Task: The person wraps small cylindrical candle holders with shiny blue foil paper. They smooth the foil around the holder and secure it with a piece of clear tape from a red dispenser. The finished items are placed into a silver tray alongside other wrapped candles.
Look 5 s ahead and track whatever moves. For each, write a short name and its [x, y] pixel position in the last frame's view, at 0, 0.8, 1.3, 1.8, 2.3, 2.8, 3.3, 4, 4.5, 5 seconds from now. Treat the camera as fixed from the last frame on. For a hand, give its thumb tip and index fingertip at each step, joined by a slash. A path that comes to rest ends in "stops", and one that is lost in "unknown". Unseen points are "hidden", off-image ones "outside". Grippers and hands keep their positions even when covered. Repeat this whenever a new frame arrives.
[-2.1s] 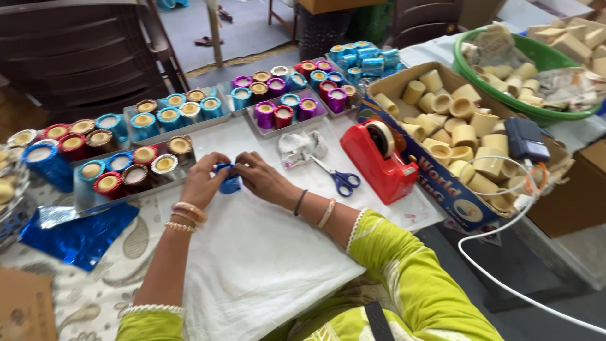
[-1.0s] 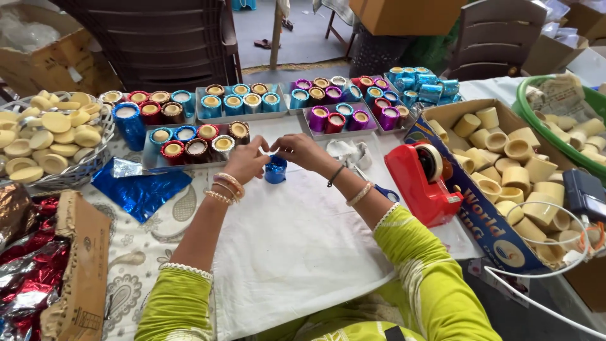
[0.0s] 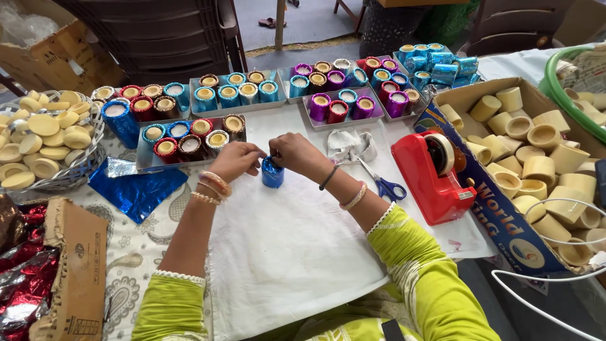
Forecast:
left hand: [260, 153]/[266, 156] [268, 163]/[268, 153] [265, 162]/[260, 159] [264, 159]/[264, 157] [264, 166]/[267, 164] [258, 155]/[256, 152] [263, 167]/[264, 161] stops

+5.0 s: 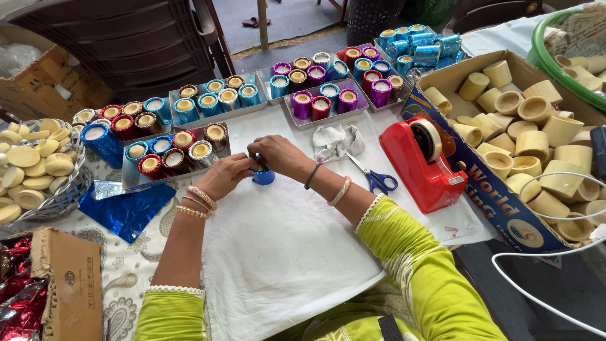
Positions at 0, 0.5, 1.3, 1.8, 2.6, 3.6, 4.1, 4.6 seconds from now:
left hand: [252, 173]/[256, 169] [248, 173]/[254, 163] [252, 163]/[246, 163] [251, 165]/[246, 160] [257, 179]/[249, 168] [255, 181]/[250, 158] [255, 180]/[251, 165] [256, 163]/[249, 159]
right hand: [258, 162]/[256, 158] [258, 162]/[258, 155] [257, 161]/[253, 158] [256, 166]/[254, 160] [257, 163]/[260, 155] [273, 174]/[261, 160] [272, 161]/[262, 155] [258, 159]/[258, 153]

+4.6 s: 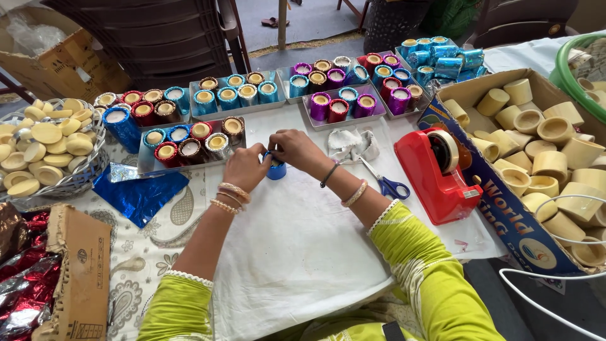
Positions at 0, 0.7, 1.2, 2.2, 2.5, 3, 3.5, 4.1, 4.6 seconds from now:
small round wooden insert: hidden hidden hidden hidden hidden [46, 137] [232, 130] [283, 157] [282, 157]
left hand: [270, 158]/[263, 153] [267, 159]/[260, 156] [271, 157]/[265, 155] [75, 134]/[52, 121] [61, 146]/[53, 137] [48, 144]/[51, 137] [227, 128]/[229, 121] [282, 150]/[285, 149] [270, 144]/[276, 142]
right hand: [272, 154]/[273, 148] [270, 154]/[282, 154] [276, 155]/[287, 154] [291, 137]/[300, 143] [292, 141]/[301, 145] stops

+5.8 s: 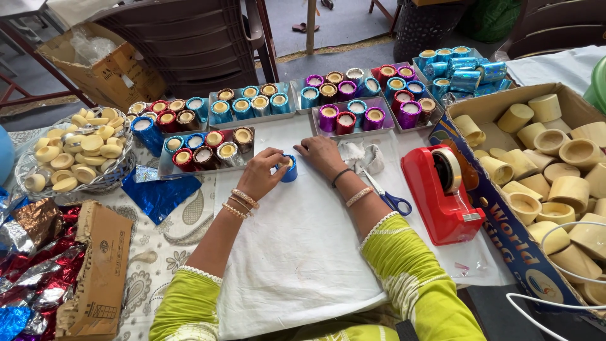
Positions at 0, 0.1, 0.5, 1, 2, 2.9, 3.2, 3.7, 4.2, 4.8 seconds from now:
short blue foil-wrapped candle holder: [289, 170] [288, 169] [285, 168] [274, 142] [266, 122] [279, 104] [319, 128] [325, 129] [352, 92] [378, 98]
small round wooden insert: [286, 162] [285, 163] [284, 163] [273, 137] [264, 118] [272, 98] [316, 121] [325, 124] [348, 88] [378, 95]
left hand: [289, 166]/[286, 163] [290, 169]/[287, 161] [293, 172]/[285, 149] [284, 144]/[270, 120] [270, 124]/[265, 99] [282, 103]/[269, 78] [323, 129]/[319, 98] [331, 136]/[331, 102] [360, 96]/[351, 64] [384, 99]/[382, 75]
right hand: [294, 147]/[305, 151] [294, 147]/[305, 151] [294, 147]/[303, 149] [293, 146]/[303, 149] [295, 147]/[304, 149] [219, 296]/[225, 288] [224, 290]/[220, 277] [364, 114]/[362, 109] [399, 97]/[396, 87] [391, 109]/[398, 96]

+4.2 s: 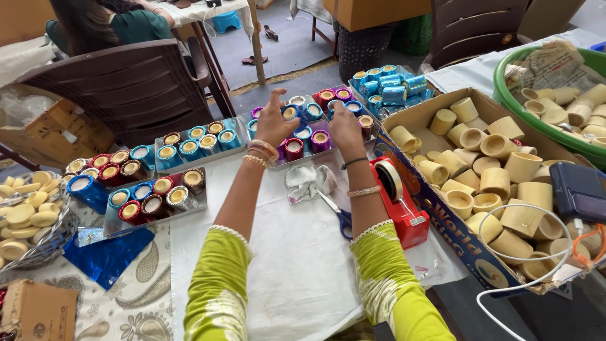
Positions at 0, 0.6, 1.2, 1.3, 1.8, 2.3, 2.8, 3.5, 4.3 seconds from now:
short blue foil-wrapped candle holder: [293, 117] [321, 118] stops
small round wooden insert: [289, 113] [320, 115] stops
left hand: [298, 120]/[284, 92] [324, 119]/[318, 98] [322, 117]/[314, 100] [315, 116]/[310, 101] [302, 129]/[305, 125] [302, 150]/[298, 155] [276, 261]/[278, 239] [272, 281]/[282, 284] [274, 257]/[282, 257]
right hand: [336, 116]/[332, 107] [333, 127]/[337, 114] [341, 113]/[339, 109] [340, 114]/[337, 110] [326, 119]/[325, 106] [331, 101]/[337, 92] [364, 86]/[359, 83] [309, 106]/[316, 101] [455, 127]/[466, 122]

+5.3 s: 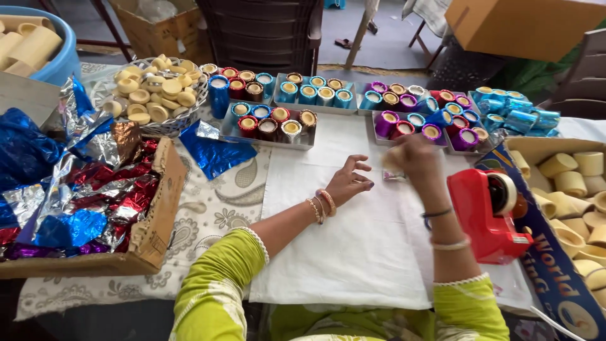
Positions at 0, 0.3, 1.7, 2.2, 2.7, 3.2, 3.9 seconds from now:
short bare wooden cup: [393, 161] [530, 158] hidden hidden hidden hidden hidden
tall bare wooden cylinder: [9, 46] [9, 46] [9, 46] [9, 46] [9, 46] [1, 27] [113, 139]
crumpled white wiping cloth: [393, 170] [393, 170] [393, 170] [393, 170] [393, 170] [393, 170] [302, 152]
left hand: [372, 184]/[367, 160] [371, 184]/[372, 172] [102, 15]/[105, 2] [28, 70]/[32, 51] [29, 67]/[25, 48] [3, 28]/outside [113, 127]/[97, 107]
right hand: [391, 153]/[398, 145] [524, 158]/[527, 152] [395, 150]/[391, 140] [389, 151]/[385, 143] [393, 153]/[389, 145] [395, 157]/[391, 150] [312, 138]/[314, 131]

